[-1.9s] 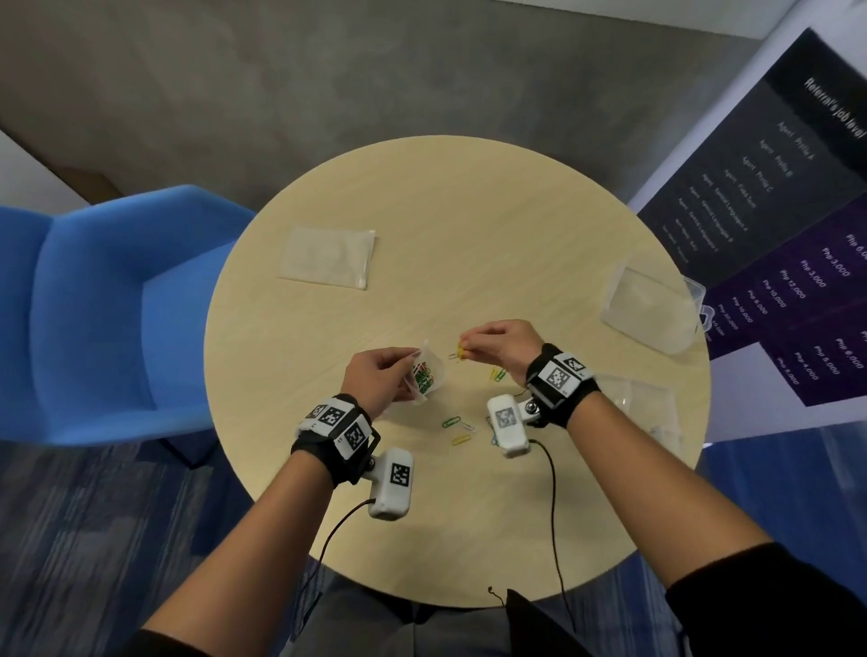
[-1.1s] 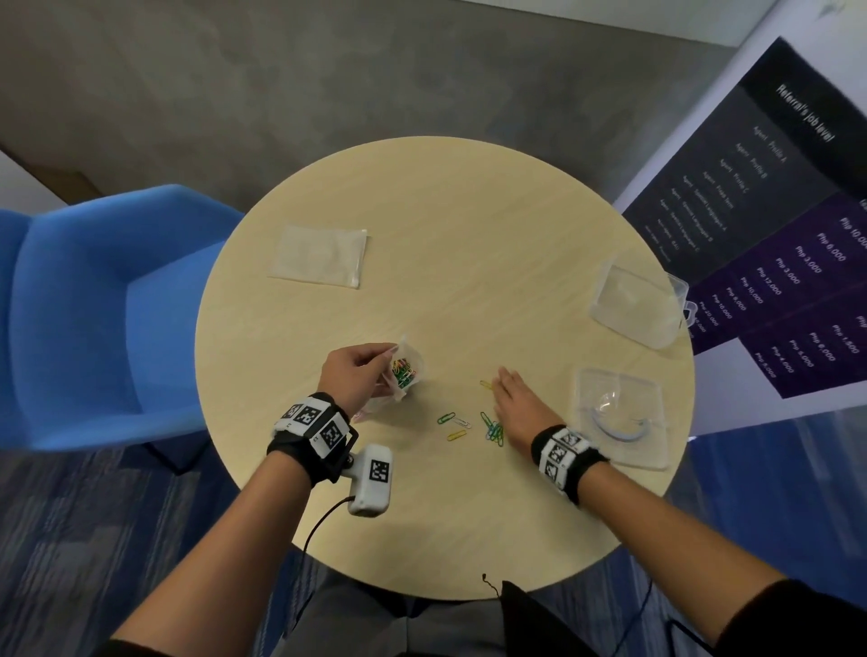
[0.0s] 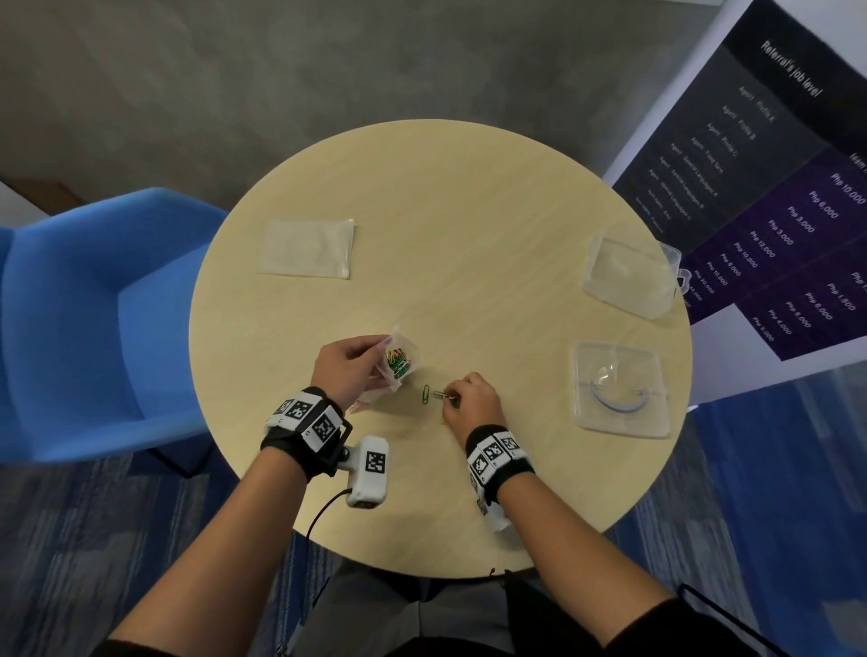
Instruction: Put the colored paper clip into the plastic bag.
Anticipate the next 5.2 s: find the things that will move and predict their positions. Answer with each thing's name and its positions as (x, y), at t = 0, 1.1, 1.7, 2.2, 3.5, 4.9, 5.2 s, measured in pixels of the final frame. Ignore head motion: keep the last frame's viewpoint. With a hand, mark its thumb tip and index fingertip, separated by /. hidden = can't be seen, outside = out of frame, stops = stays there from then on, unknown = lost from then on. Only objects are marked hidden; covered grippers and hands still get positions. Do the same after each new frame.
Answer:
clear zip bag of colored paper clips: (396, 364) (395, 366) (388, 361) (379, 363) (377, 364) (373, 359) (368, 364)
bunch of colored paper clips: (442, 397) (425, 402) (425, 402) (425, 402) (400, 396) (358, 356) hidden
left hand: (383, 346)/(391, 340) (388, 345)/(395, 341) (374, 343)/(383, 340) (364, 345)/(373, 341) (362, 346)/(373, 341) (357, 342)/(368, 336) (353, 345)/(364, 338)
right hand: (446, 398)/(447, 391) (394, 360)/(392, 353) (482, 408)/(466, 378) (419, 425)/(461, 373) (411, 394)/(413, 396) (455, 406)/(449, 372) (435, 418)/(415, 380)

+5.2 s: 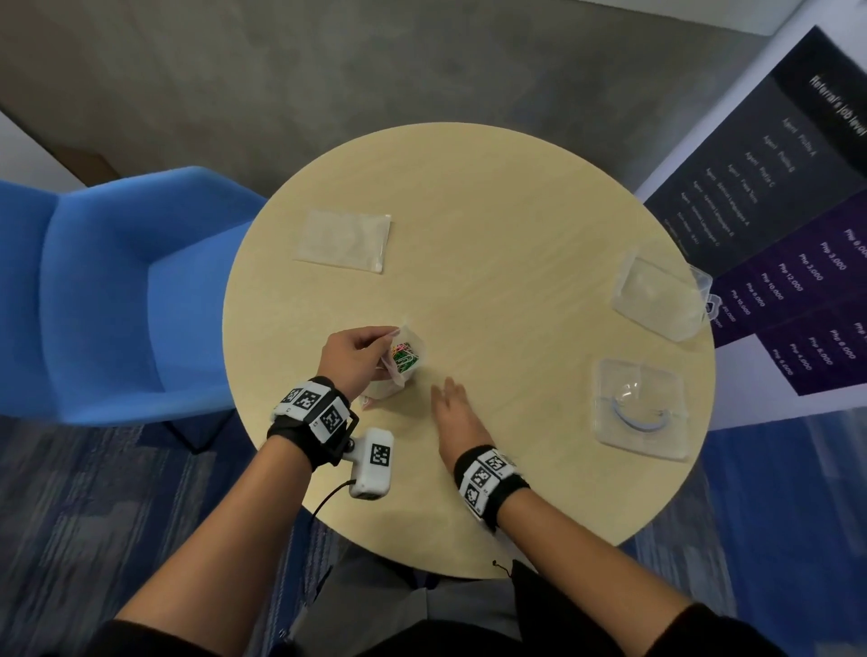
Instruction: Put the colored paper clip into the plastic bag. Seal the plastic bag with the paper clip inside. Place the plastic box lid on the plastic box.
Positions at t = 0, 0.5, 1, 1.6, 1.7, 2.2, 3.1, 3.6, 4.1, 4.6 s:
clear zip bag of colored paper clips: (400, 359) (394, 363) (395, 358) (442, 365) (443, 362) (452, 358) (469, 365) (475, 362) (473, 390) (479, 377)
blue paper clip: (442, 401) (437, 404) (446, 368) hidden hidden hidden hidden hidden hidden hidden
left hand: (387, 339)/(398, 333) (383, 341)/(394, 336) (387, 338)/(400, 335) (439, 343)/(451, 351) (439, 340)/(450, 348) (432, 348)/(432, 336) (479, 334)/(474, 338) (433, 326)/(429, 335) (440, 338)/(432, 348) (361, 284)/(358, 252)
right hand: (457, 419)/(441, 379) (446, 400)/(448, 395) (452, 383)/(454, 380) (458, 364)/(454, 348) (455, 365)/(454, 359) (473, 360)/(471, 357) (477, 345)/(473, 347) (501, 342)/(496, 345) (495, 363)/(487, 369) (613, 317)/(621, 298)

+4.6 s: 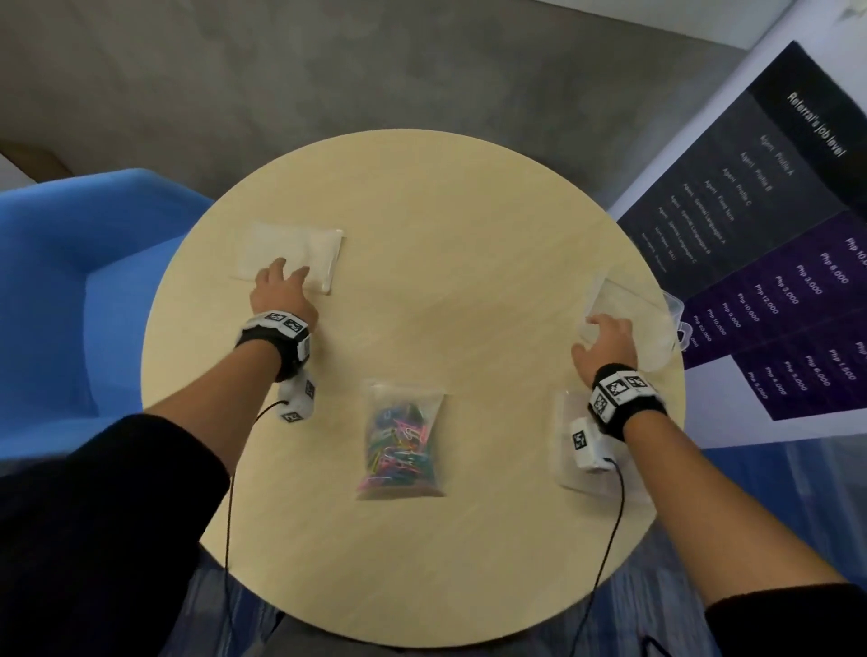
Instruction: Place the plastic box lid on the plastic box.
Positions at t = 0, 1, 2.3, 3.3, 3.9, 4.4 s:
flat empty plastic bags: (290, 255) (430, 268) (477, 394) hidden hidden hidden
clear plastic box: (634, 322) (489, 378) (556, 428) stops
clear box lid with blue handle: (574, 440) (574, 440) (600, 442) (503, 388) (523, 400) (525, 403)
left hand: (303, 306)/(302, 271) (380, 270)/(382, 270) (454, 382)/(442, 356) (456, 377)/(442, 348) (472, 385)/(465, 388) (478, 392)/(460, 387)
right hand: (577, 346)/(586, 326) (474, 411)/(470, 406) (604, 442)/(652, 419) (519, 374)/(542, 356) (558, 390)/(560, 398) (569, 392)/(575, 414)

